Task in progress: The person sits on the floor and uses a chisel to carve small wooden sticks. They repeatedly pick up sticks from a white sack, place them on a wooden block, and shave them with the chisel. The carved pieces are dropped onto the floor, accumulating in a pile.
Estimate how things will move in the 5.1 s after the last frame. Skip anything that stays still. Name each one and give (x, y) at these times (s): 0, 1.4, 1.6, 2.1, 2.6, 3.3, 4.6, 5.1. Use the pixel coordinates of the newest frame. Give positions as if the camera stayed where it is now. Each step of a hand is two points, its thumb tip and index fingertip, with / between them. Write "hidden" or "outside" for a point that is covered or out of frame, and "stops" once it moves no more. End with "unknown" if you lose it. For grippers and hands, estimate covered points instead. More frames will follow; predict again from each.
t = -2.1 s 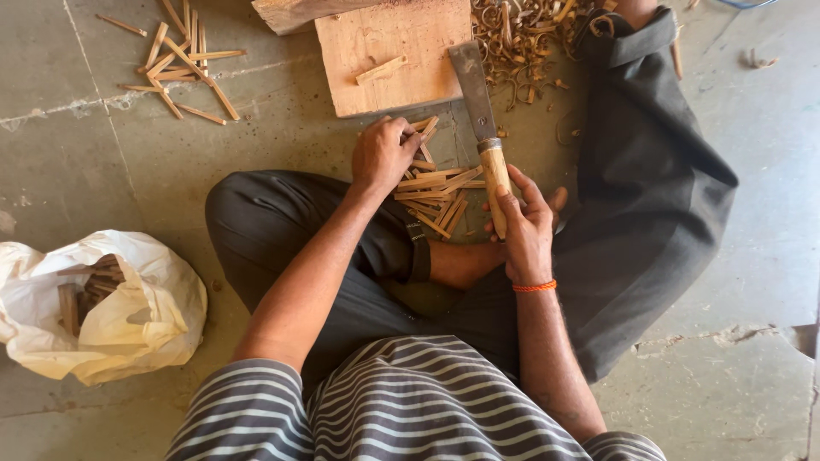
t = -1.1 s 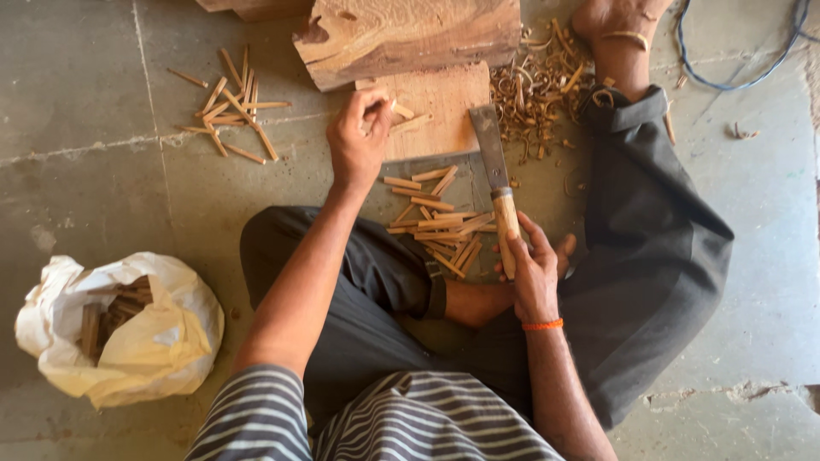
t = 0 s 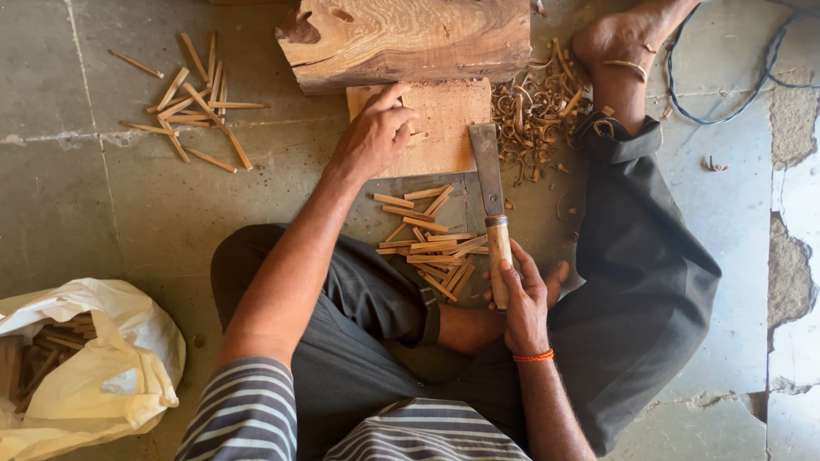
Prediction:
wide chisel with wooden handle: (495, 216) (509, 253) (475, 252) (464, 220) (458, 225) (437, 192) (457, 230) (431, 189)
small wooden stick: (400, 105) (422, 163) (418, 149) (407, 113) (412, 111) hidden (411, 111) (412, 111)
left hand: (407, 125)/(413, 122) (423, 165)/(428, 153) (422, 160)/(425, 146) (418, 146)/(412, 109) (419, 147)/(422, 125) (418, 144)/(429, 134) (414, 142)/(416, 125) (410, 138)/(420, 134)
right hand: (505, 263)/(507, 240) (519, 309)/(515, 280) (473, 295)/(485, 275) (480, 277)/(487, 244) (473, 282)/(482, 252) (443, 245)/(456, 216) (467, 284)/(477, 252) (439, 239)/(450, 213)

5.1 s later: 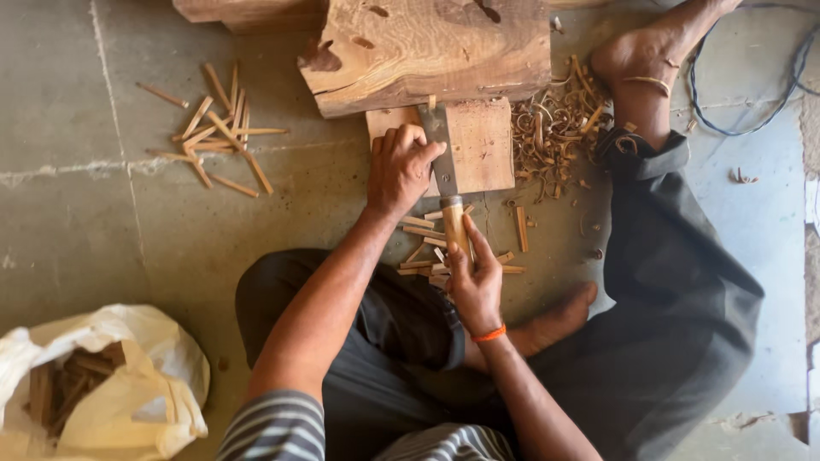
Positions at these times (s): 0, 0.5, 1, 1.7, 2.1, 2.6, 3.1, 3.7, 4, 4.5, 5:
wide chisel with wooden handle: (450, 199) (466, 195) (499, 237) (477, 244) (478, 247) (476, 245) (456, 185) (524, 235) (493, 244) (479, 241) (472, 222)
left hand: (430, 145)/(440, 142) (434, 149)/(436, 134) (440, 152)/(444, 136) (435, 152)/(443, 135) (435, 152)/(443, 139) (433, 148)/(439, 155) (432, 148)/(442, 150) (444, 151)/(448, 144) (446, 153)/(450, 121) (444, 151)/(456, 145) (448, 150)/(459, 155)
right hand: (457, 250)/(467, 223) (478, 244)/(483, 212) (504, 297)/(518, 262) (487, 304)/(498, 271) (485, 303)/(497, 270) (482, 300)/(492, 268) (459, 250)/(472, 216) (525, 296)/(534, 263) (497, 301)/(510, 268) (484, 296)/(496, 265) (473, 264)/(485, 231)

